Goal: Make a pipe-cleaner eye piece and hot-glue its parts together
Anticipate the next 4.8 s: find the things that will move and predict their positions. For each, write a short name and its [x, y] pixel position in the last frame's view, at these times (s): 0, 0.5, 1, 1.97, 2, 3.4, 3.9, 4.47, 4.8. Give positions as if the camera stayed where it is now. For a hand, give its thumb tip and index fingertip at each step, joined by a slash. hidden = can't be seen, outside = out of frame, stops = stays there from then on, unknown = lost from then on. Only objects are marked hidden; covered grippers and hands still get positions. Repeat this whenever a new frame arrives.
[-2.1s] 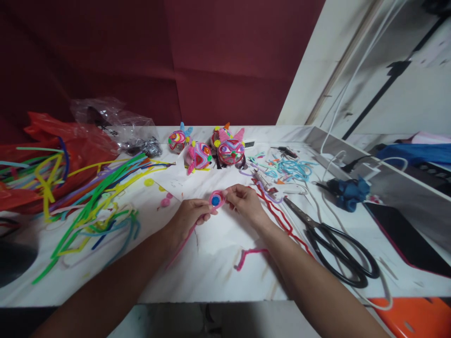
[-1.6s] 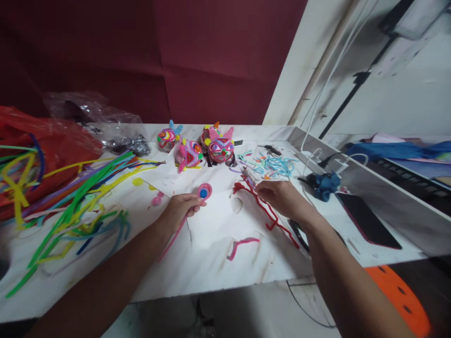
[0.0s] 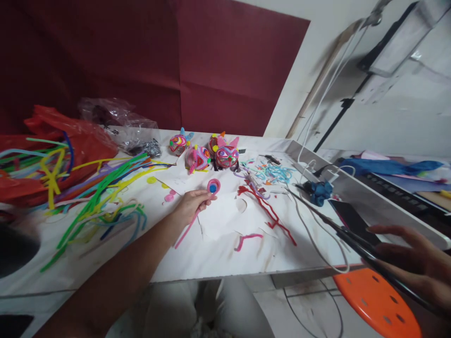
large black-handled scissors: [295, 225] [266, 235] [259, 221] [252, 216] [252, 216] [253, 218] [251, 217] stops

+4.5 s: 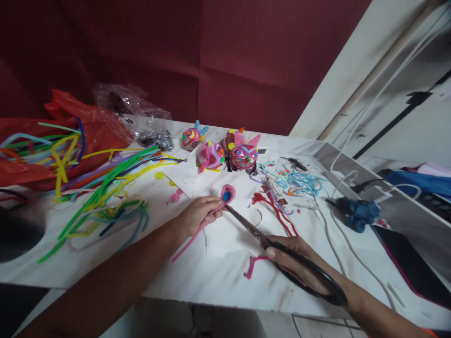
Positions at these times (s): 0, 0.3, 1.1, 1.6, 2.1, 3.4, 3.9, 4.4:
pink pipe-cleaner eye piece with blue center: [227, 195] [227, 195] [229, 197] [230, 199] [232, 201] [231, 207] [227, 205] [227, 203]
large black-handled scissors: [271, 246] [273, 248] [333, 235] [330, 221] [324, 217] [335, 228] stops
right hand: [266, 253]/[280, 266] [274, 256]/[267, 258] [321, 242]/[325, 235] [327, 224]/[339, 220] [307, 217]/[309, 214] [227, 204]/[238, 219] [228, 204]/[235, 205] [227, 202]/[233, 204]

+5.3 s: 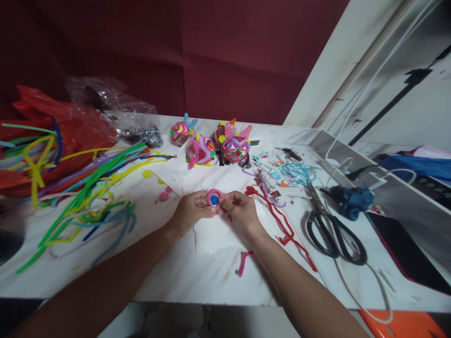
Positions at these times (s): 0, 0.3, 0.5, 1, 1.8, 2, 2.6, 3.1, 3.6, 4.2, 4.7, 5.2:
left hand: [221, 211]/[216, 199] [219, 211]/[216, 199] [219, 211]/[217, 200] [221, 212]/[216, 203] [225, 215]/[218, 207] [224, 213]/[218, 206] [223, 215]/[221, 208] [224, 216]/[220, 209] [223, 209]/[217, 198] [220, 198]/[214, 197] [217, 197]/[209, 202] [223, 207]/[212, 204]
right hand: [217, 197]/[220, 202] [217, 198]/[220, 201] [217, 198]/[220, 201] [217, 197]/[220, 194] [219, 193]/[220, 199] [223, 189]/[223, 199] [220, 194]/[222, 202] [221, 193]/[223, 202] [214, 203]/[221, 202] stops

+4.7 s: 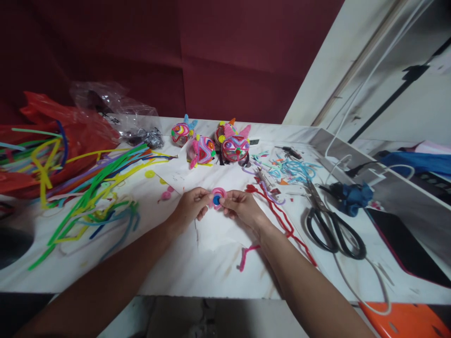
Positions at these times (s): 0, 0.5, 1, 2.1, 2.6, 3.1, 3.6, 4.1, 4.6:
left hand: [217, 195]/[210, 200] [223, 205]/[213, 202] [224, 206]/[215, 205] [218, 203]/[211, 210] [224, 204]/[218, 206] [223, 203]/[218, 208] [221, 210]/[217, 218] [222, 213]/[216, 221] [222, 214]/[216, 224]
right hand: [215, 203]/[221, 201] [216, 201]/[223, 199] [216, 198]/[222, 198] [214, 200]/[222, 199] [217, 198]/[220, 203] [215, 197]/[221, 205] [226, 197]/[218, 191] [228, 199]/[220, 200] [229, 200]/[223, 204]

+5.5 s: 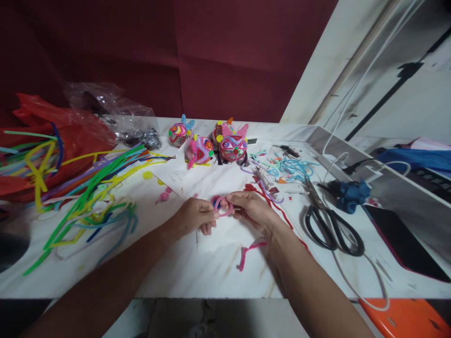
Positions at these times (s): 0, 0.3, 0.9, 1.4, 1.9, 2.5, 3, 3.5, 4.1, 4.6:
pink pipe-cleaner eye piece with blue center: [221, 205] [220, 206] [222, 204] [219, 205] [221, 203] [216, 201] [216, 206] [216, 205] [216, 199] [213, 199]
left hand: [224, 216]/[215, 224] [224, 218]/[215, 226] [222, 216]/[213, 225] [224, 216]/[215, 226] [223, 212]/[215, 222] [211, 204]/[209, 213] [213, 212]/[210, 221] [216, 211]/[211, 220] [219, 204]/[210, 214] [209, 199]/[204, 205]
right hand: [224, 196]/[226, 206] [225, 199]/[226, 204] [229, 196]/[221, 194] [230, 206]/[218, 196] [228, 201]/[217, 194] [221, 197]/[217, 186] [215, 200]/[210, 202] [216, 197]/[210, 198] [225, 198]/[219, 186] [221, 202]/[216, 196]

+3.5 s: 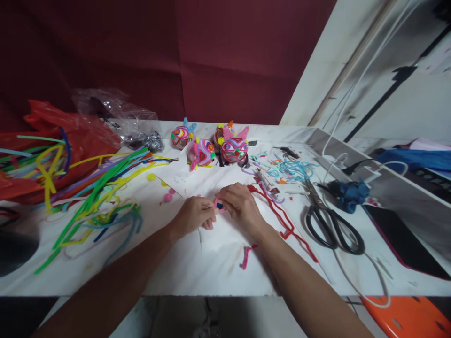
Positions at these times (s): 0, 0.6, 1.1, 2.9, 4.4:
pink pipe-cleaner eye piece with blue center: [219, 205] [220, 200] [216, 199] [215, 197] [217, 195]
left hand: [219, 211]/[214, 220] [222, 204]/[213, 214] [212, 199]/[208, 206] [208, 195]/[207, 203] [223, 201]/[218, 208]
right hand: [219, 198]/[214, 199] [228, 198]/[222, 187] [223, 202]/[219, 197] [228, 207]/[212, 200] [213, 204]/[217, 205]

